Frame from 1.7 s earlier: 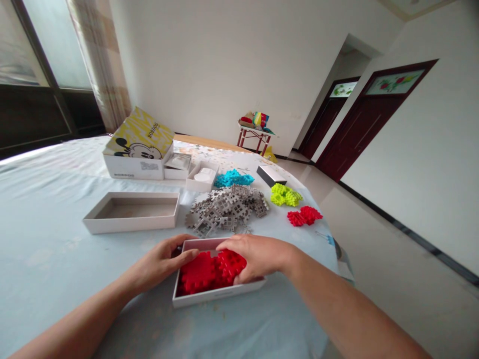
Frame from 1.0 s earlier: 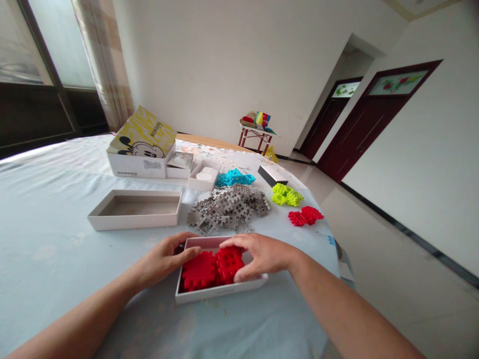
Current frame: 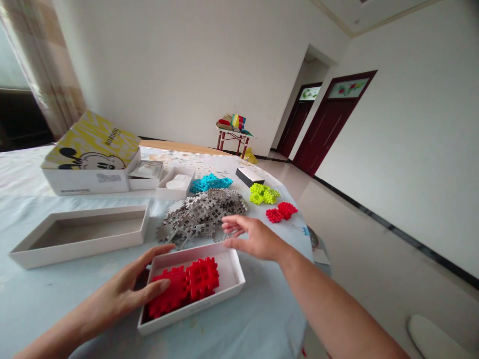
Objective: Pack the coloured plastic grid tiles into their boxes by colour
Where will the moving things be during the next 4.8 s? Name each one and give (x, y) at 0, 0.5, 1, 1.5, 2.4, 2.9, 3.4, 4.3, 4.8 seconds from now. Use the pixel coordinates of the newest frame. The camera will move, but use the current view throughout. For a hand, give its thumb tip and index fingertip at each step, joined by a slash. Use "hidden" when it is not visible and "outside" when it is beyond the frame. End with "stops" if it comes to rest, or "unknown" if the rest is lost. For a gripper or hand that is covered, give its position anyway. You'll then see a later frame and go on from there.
stack of red grid tiles: (275, 215) (274, 216) (271, 217) (250, 236) (251, 236) (229, 253) (223, 264) (224, 261) (225, 259)
left hand: (168, 274)/(175, 248) (163, 270)/(172, 248) (165, 268)/(174, 254) (166, 268)/(173, 253) (166, 270)/(177, 255) (167, 272)/(179, 254) (168, 275)/(180, 252) (166, 274)/(176, 253) (186, 311)/(205, 291)
right hand: (227, 245)/(222, 221) (282, 221)/(269, 207) (277, 223)/(268, 217) (256, 248)/(247, 232) (254, 246)/(242, 227) (236, 264)/(223, 250) (224, 260)/(219, 256) (229, 274)/(216, 252) (230, 271)/(230, 261)

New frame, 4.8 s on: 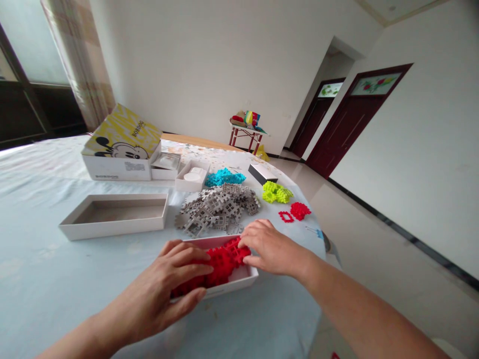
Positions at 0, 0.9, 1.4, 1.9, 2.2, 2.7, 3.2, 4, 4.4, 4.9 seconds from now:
stack of red grid tiles: (300, 210) (300, 210) (297, 209) (295, 209) (297, 210) (262, 222) (263, 223) (252, 232) (244, 244) (245, 242)
right hand: (244, 262)/(244, 253) (271, 210)/(270, 202) unknown

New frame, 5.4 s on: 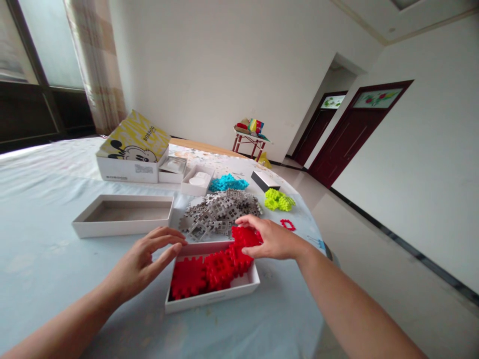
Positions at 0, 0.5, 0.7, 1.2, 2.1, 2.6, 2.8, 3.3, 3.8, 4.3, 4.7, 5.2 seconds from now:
stack of red grid tiles: (246, 237) (205, 245) (203, 249) (197, 251) stops
red square frame tile: (288, 225) (288, 225) (288, 225) (280, 219) (254, 215) (212, 246) (210, 247) hidden hidden hidden hidden hidden
small bunch of red grid tiles: hidden (263, 232) (263, 232) (263, 232) (263, 232) (263, 232) (263, 232) (265, 233) (264, 232) (267, 230) (270, 227) (260, 215)
left hand: (181, 248)/(188, 249) (177, 243)/(184, 246) (177, 242)/(184, 244) (179, 244)/(185, 244) (180, 242)/(187, 244) (180, 242)/(189, 244) (183, 245)/(194, 238) (185, 250)/(194, 247) (195, 251)/(207, 242) (180, 242)/(191, 232) stops
right hand: (246, 255)/(234, 226) (207, 251)/(191, 246) (203, 257)/(186, 244) (273, 217)/(271, 211) (269, 214)/(261, 213) (220, 233)/(211, 235) (245, 220)/(238, 219) (267, 229)/(267, 220) (262, 242)/(260, 225) (266, 226)/(263, 223) (271, 220)/(269, 220) (259, 219)/(259, 208)

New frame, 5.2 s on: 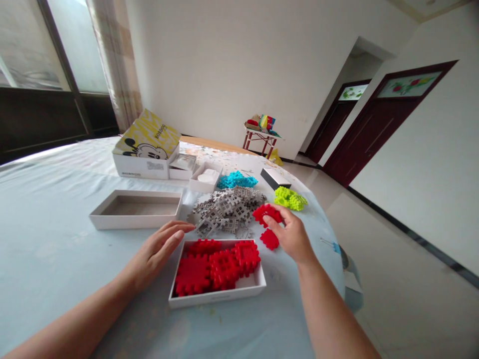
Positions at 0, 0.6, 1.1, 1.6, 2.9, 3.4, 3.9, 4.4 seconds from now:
small bunch of red grid tiles: (267, 214) (208, 241) (211, 241) (220, 239) (249, 278) stops
red toothed grid tile: (270, 238) (270, 238) (270, 238) (270, 238) (270, 238) (269, 237) (268, 237) (250, 274)
left hand: (183, 236)/(195, 231) (182, 235)/(195, 234) (182, 235)/(195, 234) (190, 246)/(201, 242) (201, 251)/(205, 245) (201, 251)/(202, 250) (191, 240)/(197, 237) (191, 240)/(197, 238)
right hand: (266, 218)/(266, 207) (206, 247)/(198, 234) (215, 241)/(212, 240) (222, 238)/(220, 240) (270, 240)/(264, 235) (270, 247)/(267, 231) (278, 232)/(269, 232) (260, 285)/(251, 270)

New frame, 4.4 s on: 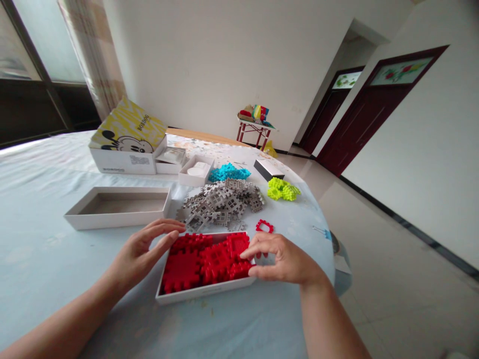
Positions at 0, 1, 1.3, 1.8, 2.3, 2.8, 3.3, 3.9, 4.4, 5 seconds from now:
red tile with round hole: (265, 226) (265, 227) (264, 220) (264, 219) (253, 237) (240, 268) (239, 268) (237, 268) (236, 268) hidden
left hand: (179, 236)/(186, 234) (178, 238)/(186, 234) (179, 237)/(186, 234) (169, 225)/(176, 228) (170, 225)/(176, 228) (171, 224)/(176, 230) (172, 224)/(176, 229) (173, 226)/(177, 231) (177, 231)/(182, 235) (191, 261)/(205, 249)
right hand: (251, 277)/(242, 263) (263, 235)/(263, 221) (269, 221)/(265, 221) (273, 215)/(268, 221) (264, 230)/(259, 240) (254, 269)/(247, 266) (252, 282)/(252, 280) (246, 273)/(245, 265) (242, 268)/(244, 270) (227, 266)/(215, 247)

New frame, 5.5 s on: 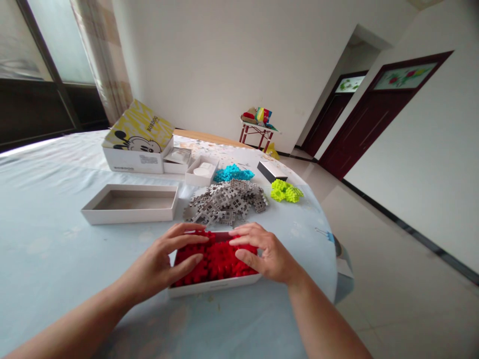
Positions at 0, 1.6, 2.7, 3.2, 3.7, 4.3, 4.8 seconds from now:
white box lid: (132, 202) (132, 202) (132, 202) (132, 192) (203, 205) (235, 215) (228, 246)
left hand: (200, 257)/(211, 243) (201, 247)/(216, 240) unknown
right hand: (236, 258)/(227, 248) (243, 241)/(239, 237) (252, 228)/(246, 230) (253, 226)/(248, 228) (267, 213)/(256, 198) (288, 209)/(258, 210) (275, 266)/(261, 218)

